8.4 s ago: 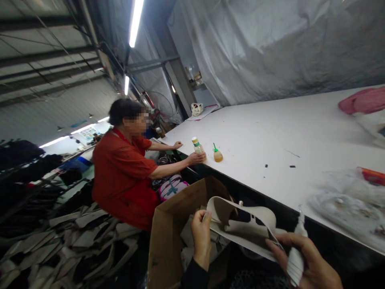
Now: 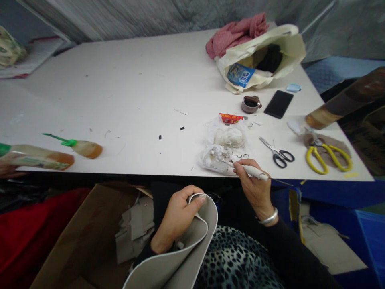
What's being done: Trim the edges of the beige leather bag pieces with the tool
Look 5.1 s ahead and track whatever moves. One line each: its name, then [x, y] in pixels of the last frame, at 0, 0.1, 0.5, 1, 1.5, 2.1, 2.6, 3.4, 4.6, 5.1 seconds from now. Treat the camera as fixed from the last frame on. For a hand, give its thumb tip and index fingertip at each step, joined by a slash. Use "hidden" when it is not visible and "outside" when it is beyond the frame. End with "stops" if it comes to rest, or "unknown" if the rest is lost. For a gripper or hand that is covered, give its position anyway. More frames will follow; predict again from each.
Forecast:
white pen-shaped trimming tool: [253, 171] [255, 171] [249, 174] [248, 184] [245, 186] [248, 195] [256, 175] [244, 183] [239, 245] [267, 230]
beige leather bag: [179, 253] [179, 254] [177, 263] [183, 269] [184, 272] [186, 262] [170, 258] [166, 269] [170, 279] outside
left hand: [203, 197]/[205, 200] [203, 198]/[205, 200] [204, 200]/[206, 201] [210, 204]/[213, 204] [211, 205]/[213, 206] [210, 204]/[210, 207] [197, 198]/[196, 201] [199, 203]/[198, 201] [206, 204]/[202, 203] [208, 216]/[202, 213]
right hand: [236, 166]/[237, 167] [238, 165]/[238, 167] [232, 168]/[232, 168] [229, 183]/[229, 189] [226, 187]/[227, 192] [229, 191]/[228, 197] [239, 167]/[238, 168] [224, 183]/[224, 188] [221, 229]/[212, 228] [247, 212]/[238, 204]

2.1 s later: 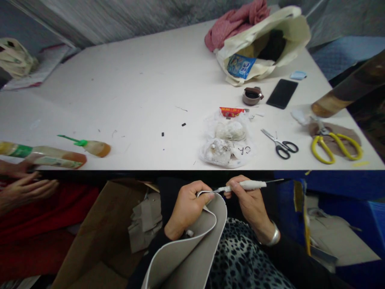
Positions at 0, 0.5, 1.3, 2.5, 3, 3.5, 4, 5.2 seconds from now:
white pen-shaped trimming tool: [248, 185] [256, 166] [243, 173] [238, 232] [264, 216] [257, 229] [245, 230] outside
beige leather bag: [189, 247] [174, 243] [171, 253] [174, 261] [171, 281] outside [107, 272] outside
left hand: [211, 195]/[212, 198] [199, 190]/[198, 193] [200, 195]/[200, 193] [207, 195]/[204, 195] [209, 206]/[204, 204] [183, 204]/[181, 203] outside [108, 262]/[104, 274]
right hand: [229, 182]/[228, 188] [238, 159]/[238, 160] [223, 174]/[224, 179] [221, 217]/[213, 216] [244, 200]/[236, 193] [235, 214]/[231, 208] [224, 219]/[221, 210] outside

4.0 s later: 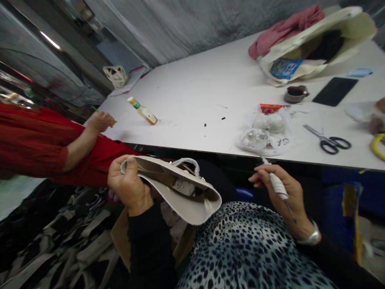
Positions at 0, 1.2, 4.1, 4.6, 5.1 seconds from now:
white pen-shaped trimming tool: [276, 183] [229, 179] [190, 148] stops
beige leather bag: [174, 189] [220, 212] hidden hidden hidden
beige leather bag: hidden hidden [169, 174] [179, 179] [186, 183]
left hand: [136, 157]/[132, 160] [192, 161]/[189, 168] unknown
right hand: [258, 172]/[256, 170] [205, 183]/[213, 166] [186, 152]/[184, 147] stops

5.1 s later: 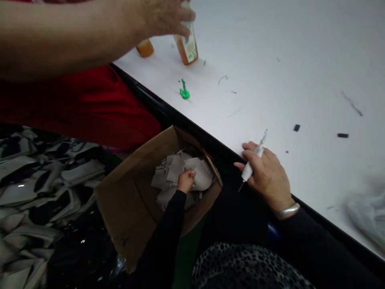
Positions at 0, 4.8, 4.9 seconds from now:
beige leather bag: [199, 174] outside outside
left hand: [196, 172]/[196, 177] outside outside

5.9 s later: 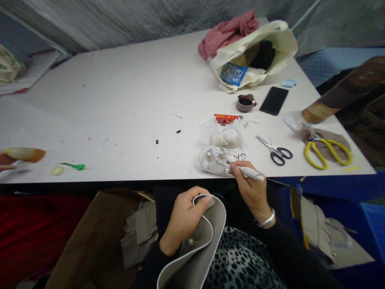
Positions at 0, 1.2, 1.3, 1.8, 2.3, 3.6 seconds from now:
white pen-shaped trimming tool: [249, 173] [250, 185] [250, 186] [248, 193] [254, 175] [231, 185]
beige leather bag: [196, 247] [196, 262] [198, 263] [199, 256] [192, 251] [188, 260]
left hand: [209, 198]/[211, 200] [215, 205]/[216, 205] [216, 206]/[216, 206] [214, 208]/[213, 211] [201, 199]/[200, 203] [195, 200]/[193, 201]
right hand: [234, 167]/[232, 168] [229, 187]/[230, 193] [229, 187]/[230, 194] [226, 194]/[227, 202] [237, 168]/[235, 168] [210, 189]/[212, 193]

